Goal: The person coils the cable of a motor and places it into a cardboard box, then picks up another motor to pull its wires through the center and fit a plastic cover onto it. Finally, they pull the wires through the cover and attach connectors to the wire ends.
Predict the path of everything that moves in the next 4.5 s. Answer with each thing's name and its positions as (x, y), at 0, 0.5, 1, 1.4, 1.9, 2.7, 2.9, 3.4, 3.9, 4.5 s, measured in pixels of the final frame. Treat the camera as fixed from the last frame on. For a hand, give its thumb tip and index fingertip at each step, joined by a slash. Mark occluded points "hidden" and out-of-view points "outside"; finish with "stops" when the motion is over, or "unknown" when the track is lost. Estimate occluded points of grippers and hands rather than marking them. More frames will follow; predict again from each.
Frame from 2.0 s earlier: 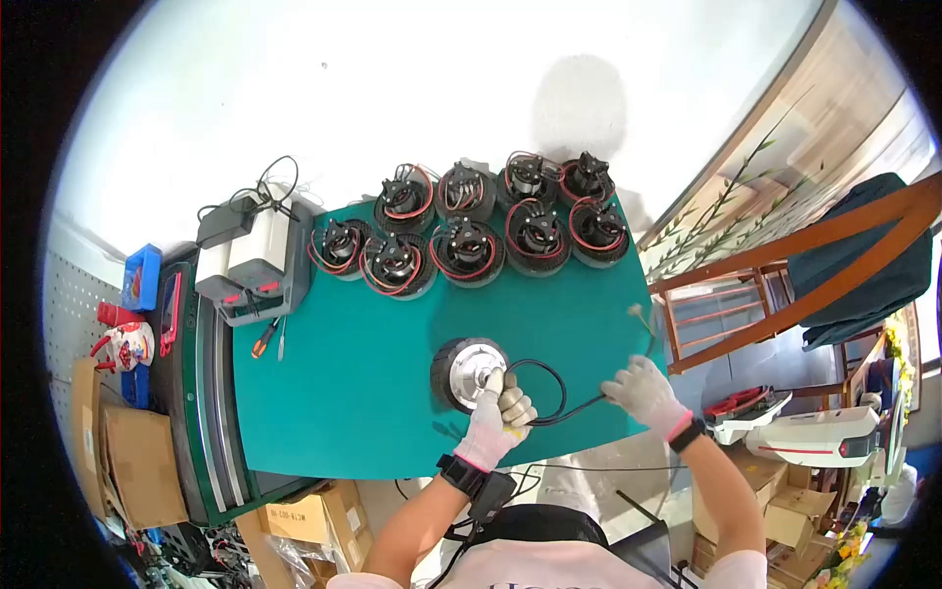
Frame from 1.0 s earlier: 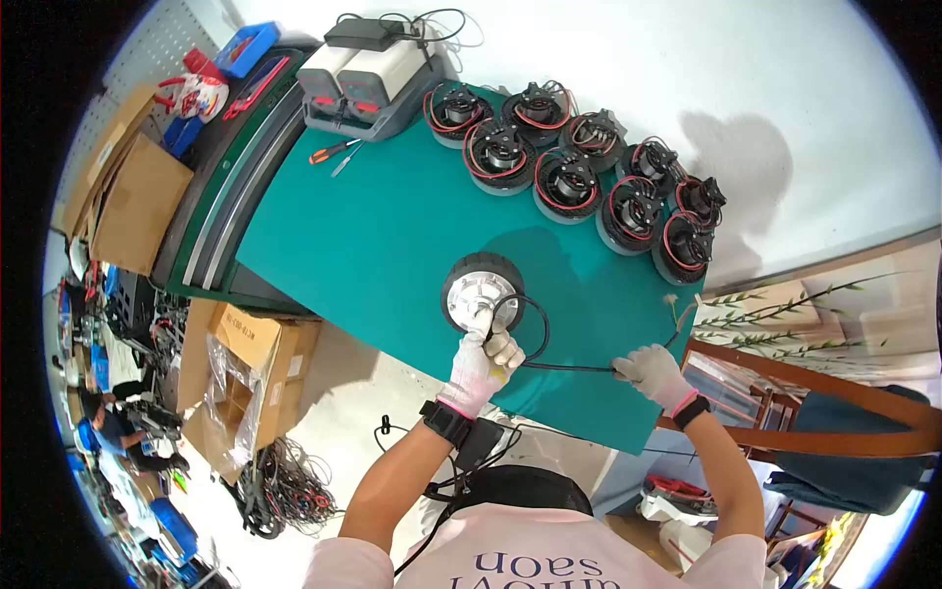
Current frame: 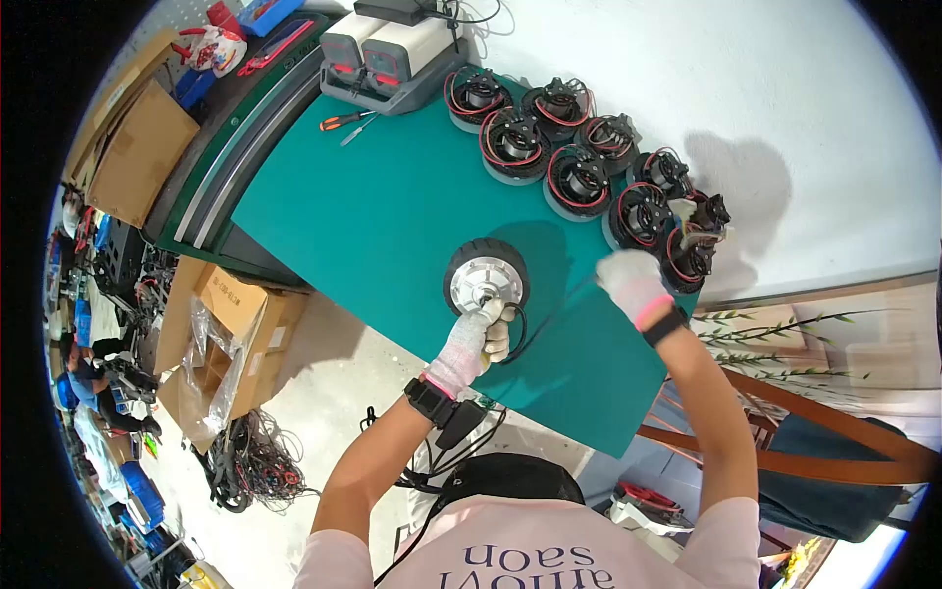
left hand: (496, 299)/(505, 317) (519, 301)/(528, 310) (506, 287)/(526, 294) (486, 286)/(496, 301) (479, 290)/(485, 306) (478, 292)/(482, 314) (478, 291)/(485, 312) (483, 296)/(488, 318) (483, 293)/(492, 317) (486, 294)/(496, 316)
right hand: (609, 276)/(614, 277) (566, 268)/(578, 262) (560, 353)/(551, 322) (565, 379)/(563, 363) (558, 325)/(559, 314) (541, 307)/(528, 294) (537, 306)/(518, 294) (530, 290)/(523, 288) (527, 301)/(520, 314) (532, 323)/(525, 327)

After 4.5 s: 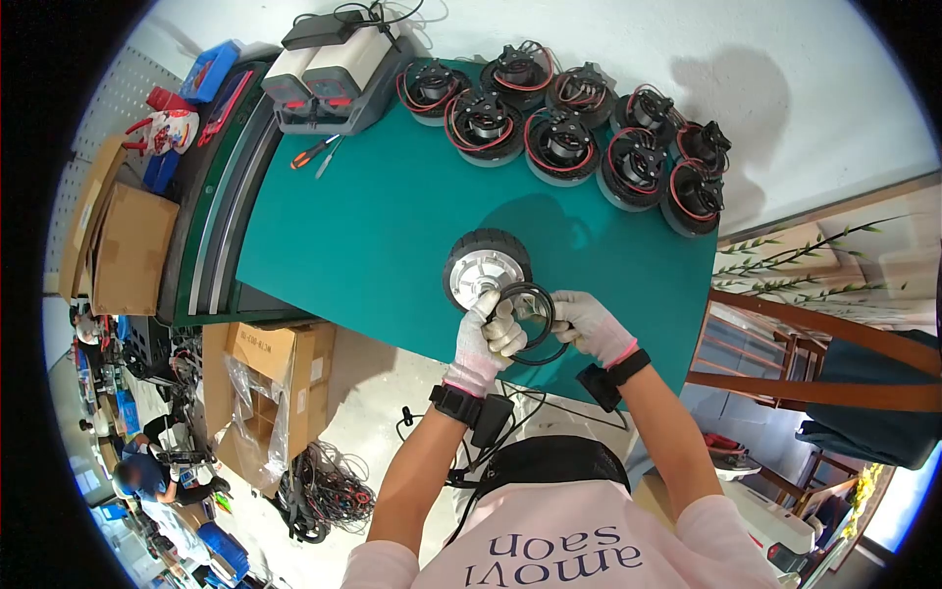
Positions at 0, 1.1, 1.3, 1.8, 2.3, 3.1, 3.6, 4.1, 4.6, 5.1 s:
left hand: (488, 291)/(502, 312) (499, 287)/(514, 307) (503, 287)/(519, 307) (496, 286)/(514, 306) (498, 286)/(512, 307) (521, 293)/(517, 323) (515, 298)/(516, 318) (519, 290)/(522, 316) (530, 292)/(539, 295) (535, 300)/(538, 310)
right hand: (544, 306)/(539, 312) (562, 288)/(548, 267) (539, 302)/(544, 269) (597, 234)/(592, 236) (546, 280)/(545, 258) (563, 299)/(571, 307) (545, 300)/(535, 299) (548, 301)/(538, 281) (553, 300)/(550, 307) (554, 296)/(543, 268)

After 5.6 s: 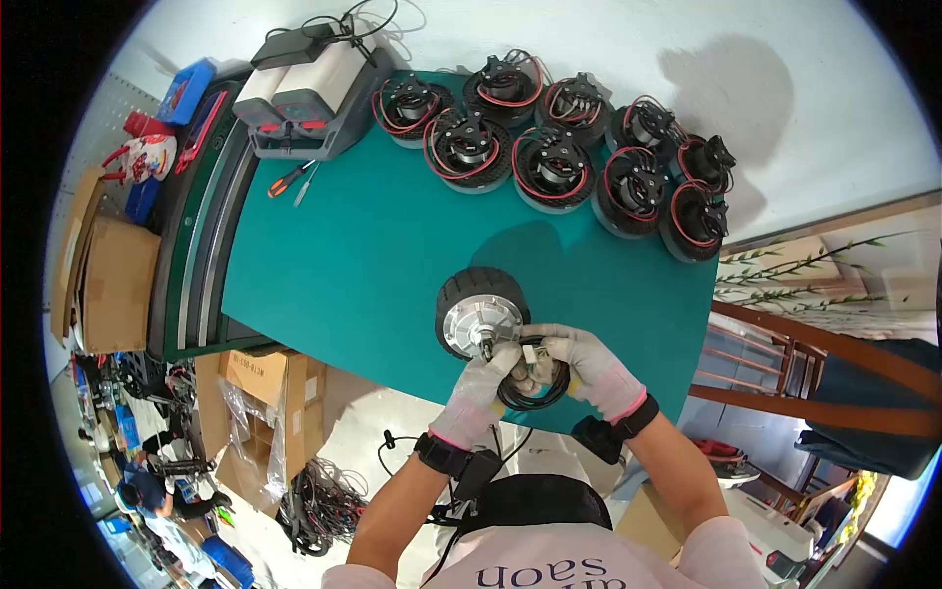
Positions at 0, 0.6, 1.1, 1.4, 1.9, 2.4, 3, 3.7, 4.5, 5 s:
silver hub motor wheel with black cable: (483, 315) (483, 317) (474, 307) (476, 319) (466, 323) (486, 325) (734, 476) (662, 402) (623, 369) (624, 368)
left hand: (511, 345)/(526, 350) (500, 335)/(527, 346) (526, 353)/(523, 300) (512, 335)/(520, 320) (427, 281)/(436, 262) (443, 307)/(457, 293) (647, 391)/(635, 373) (633, 338)/(624, 263) (596, 329)/(580, 268) (592, 327)/(566, 276)
right hand: (542, 344)/(523, 331) (557, 346)/(549, 322) (561, 340)/(551, 318) (547, 358)/(575, 308) (505, 395)/(511, 385) (500, 396)/(506, 395) (712, 507)/(701, 507) (648, 420)/(644, 427) (612, 381)/(608, 387) (615, 379)/(613, 387)

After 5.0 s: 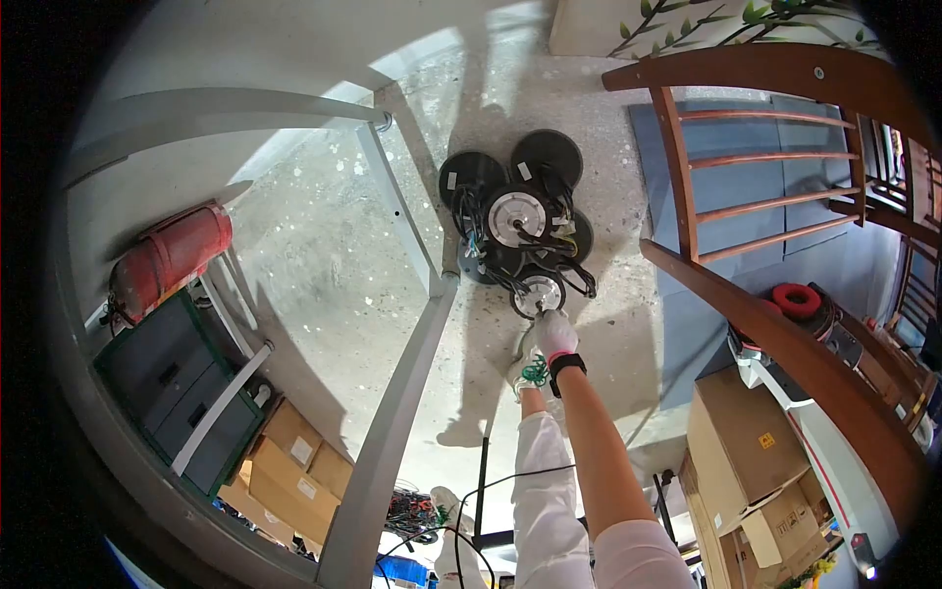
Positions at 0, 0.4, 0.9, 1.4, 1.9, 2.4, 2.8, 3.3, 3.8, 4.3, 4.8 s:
silver hub motor wheel with black cable: (537, 294) (538, 298) (528, 320) hidden hidden hidden hidden hidden hidden hidden hidden
black motor wheel with red wires: hidden hidden hidden hidden hidden hidden hidden (191, 569) (199, 569) (202, 550) (198, 549)
left hand: (201, 506)/(152, 439) (198, 521)/(152, 461) (211, 536)/(108, 455) (224, 561)/(183, 533) (182, 523)/(152, 493) (176, 507)/(139, 473) (174, 508)/(137, 472) (147, 535)/(122, 489) unknown
right hand: (537, 314)/(545, 323) (546, 328)/(558, 320) (639, 390)/(631, 383) outside/(606, 581) unknown

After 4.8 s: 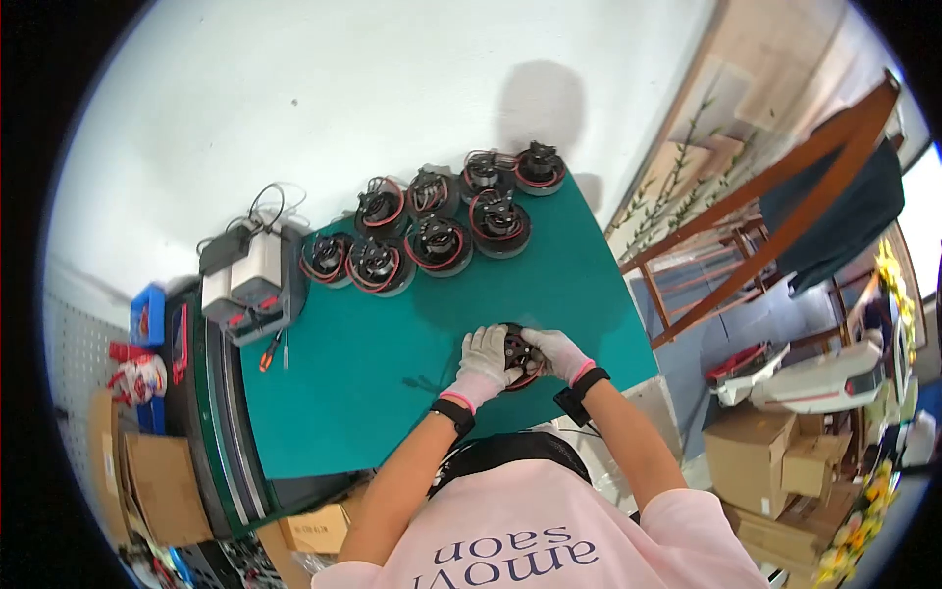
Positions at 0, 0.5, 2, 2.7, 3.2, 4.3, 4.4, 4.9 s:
left hand: (518, 375)/(499, 327) (516, 372)/(495, 326) (530, 346)/(517, 333) (527, 348)/(516, 333) (528, 346)/(515, 333) (529, 345)/(513, 332) (530, 345)/(513, 332) (511, 338)/(508, 328)
right hand: (526, 336)/(527, 348) (568, 351)/(561, 353) (657, 337)/(653, 338) (536, 355)/(542, 348) (588, 343)/(598, 348) (658, 366)/(656, 373) (657, 374)/(656, 380) (665, 356)/(663, 365)

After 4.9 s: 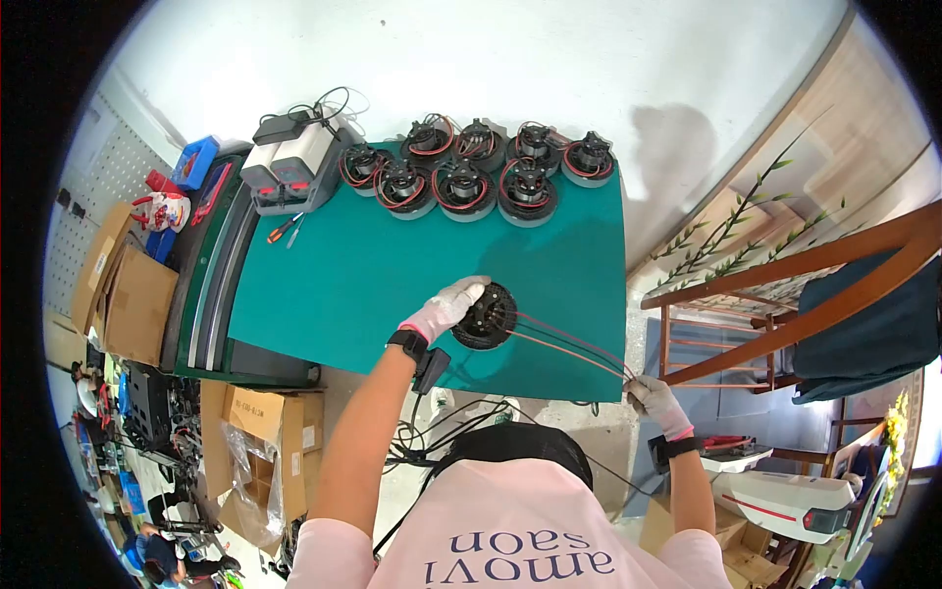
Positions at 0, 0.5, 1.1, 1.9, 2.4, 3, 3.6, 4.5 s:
left hand: (481, 290)/(486, 284) (484, 323)/(483, 285) (653, 356)/(647, 349) (614, 342)/(616, 346) (606, 397)/(622, 344) (583, 412)/(600, 383) (586, 404)/(602, 377) (605, 376)/(604, 350)
right hand: (630, 384)/(625, 393) (638, 377)/(632, 386) (668, 331)/(671, 296) (628, 333)/(618, 306) (586, 380)/(584, 353) (569, 396)/(567, 375) (567, 384)/(568, 361) (574, 363)/(583, 367)

